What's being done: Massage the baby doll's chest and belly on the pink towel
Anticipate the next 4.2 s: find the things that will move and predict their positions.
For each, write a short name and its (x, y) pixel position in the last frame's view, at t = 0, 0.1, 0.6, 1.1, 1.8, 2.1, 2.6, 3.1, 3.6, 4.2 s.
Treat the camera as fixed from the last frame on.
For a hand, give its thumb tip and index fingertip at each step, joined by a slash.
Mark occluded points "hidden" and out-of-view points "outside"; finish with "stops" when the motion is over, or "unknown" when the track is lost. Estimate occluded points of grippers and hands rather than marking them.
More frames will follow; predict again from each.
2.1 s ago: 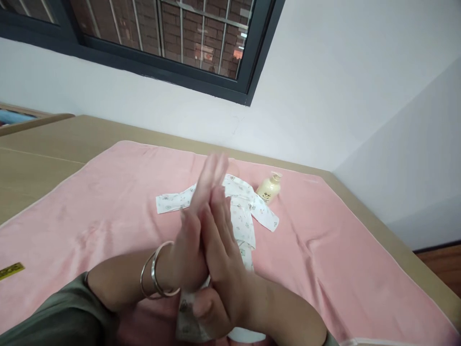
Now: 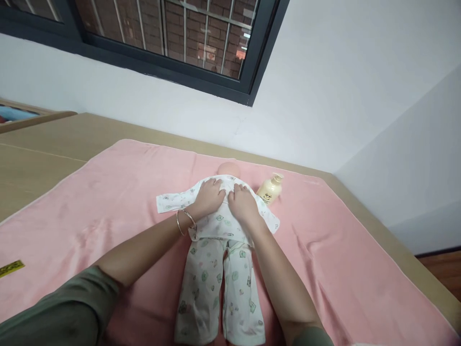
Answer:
left hand: (222, 189)/(223, 184) (221, 186)/(223, 183) (224, 196)/(227, 195) (223, 200)/(225, 191) (224, 187)/(222, 181) (222, 185)/(222, 179) (224, 193)/(226, 186) (222, 188)/(222, 192) (223, 182)/(223, 186) (222, 184)/(223, 184)

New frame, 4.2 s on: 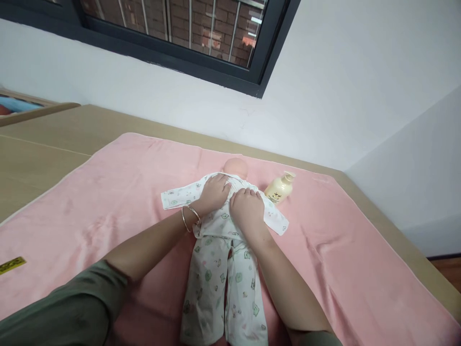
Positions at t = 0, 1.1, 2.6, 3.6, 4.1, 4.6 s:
left hand: (229, 182)/(230, 182) (230, 189)/(228, 193) (231, 185)/(230, 184) (230, 183)/(231, 179) (231, 183)/(231, 179) (248, 194)/(248, 187)
right hand: (236, 192)/(240, 192) (237, 188)/(241, 178) (239, 189)/(236, 190) (237, 185)/(239, 176) (240, 184)/(241, 173) (268, 176)/(269, 161)

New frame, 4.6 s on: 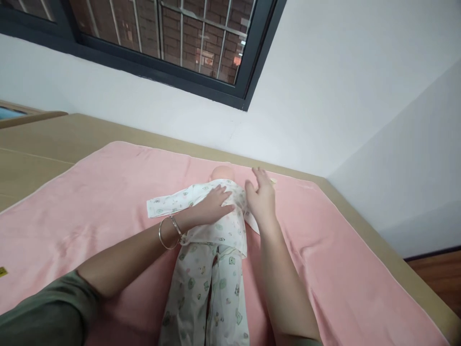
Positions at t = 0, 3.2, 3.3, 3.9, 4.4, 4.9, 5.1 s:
right hand: (250, 181)/(251, 168) (176, 253)/(203, 184) (202, 214)/(218, 167) (214, 196)/(223, 179) (216, 194)/(220, 182) (217, 192)/(214, 185) (220, 193)/(224, 184)

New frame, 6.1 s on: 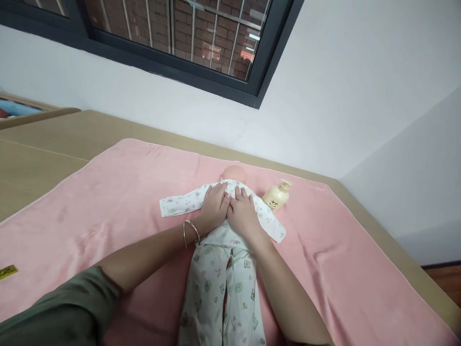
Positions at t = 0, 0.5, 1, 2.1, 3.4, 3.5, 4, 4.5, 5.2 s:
left hand: (228, 193)/(230, 184) (231, 193)/(231, 187) (231, 200)/(232, 189) (232, 203)/(232, 196) (230, 191)/(225, 187) (232, 194)/(226, 191) (231, 194)/(227, 192) (231, 194)/(226, 191) (230, 191)/(223, 193)
right hand: (227, 202)/(224, 192) (235, 196)/(239, 189) (238, 194)/(241, 187) (244, 191)/(240, 198) (240, 198)/(238, 203) (242, 192)/(241, 195) (235, 194)/(239, 195) (237, 192)/(238, 196) (233, 195)/(238, 198)

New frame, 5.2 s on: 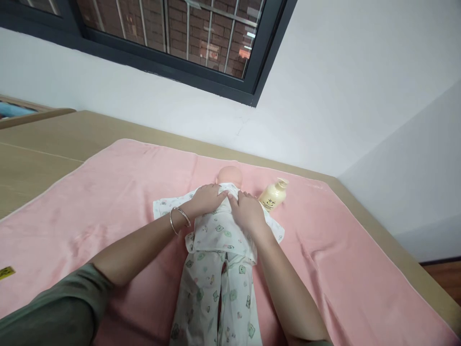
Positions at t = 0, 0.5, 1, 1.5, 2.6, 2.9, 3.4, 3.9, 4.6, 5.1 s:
left hand: (226, 190)/(220, 193) (227, 190)/(219, 191) (226, 194)/(220, 193) (227, 197)/(224, 197) (224, 192)/(223, 190) (222, 187)/(224, 185) (222, 181)/(219, 169) (233, 221)/(221, 226) (274, 224)/(259, 233) (264, 167)/(274, 178)
right hand: (230, 194)/(235, 197) (233, 190)/(236, 196) (233, 190)/(235, 195) (234, 196)/(236, 194) (230, 195)/(232, 189) (238, 193)/(233, 179) (227, 196)/(224, 184) (242, 190)/(235, 182) (311, 182)/(305, 167) (282, 185)/(277, 176)

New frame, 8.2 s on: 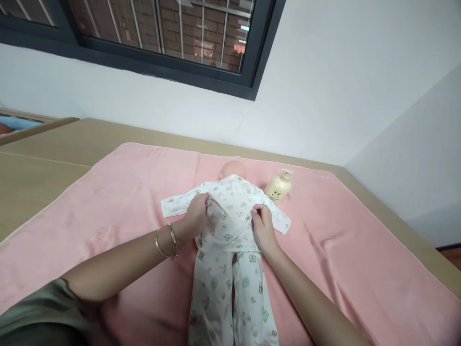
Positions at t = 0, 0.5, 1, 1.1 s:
baby doll in white patterned pajamas: (230, 240) (218, 232) (216, 232) (214, 233)
right hand: (253, 209)/(252, 210) (238, 204)/(241, 198) (240, 204)/(240, 199) (238, 196)/(235, 190)

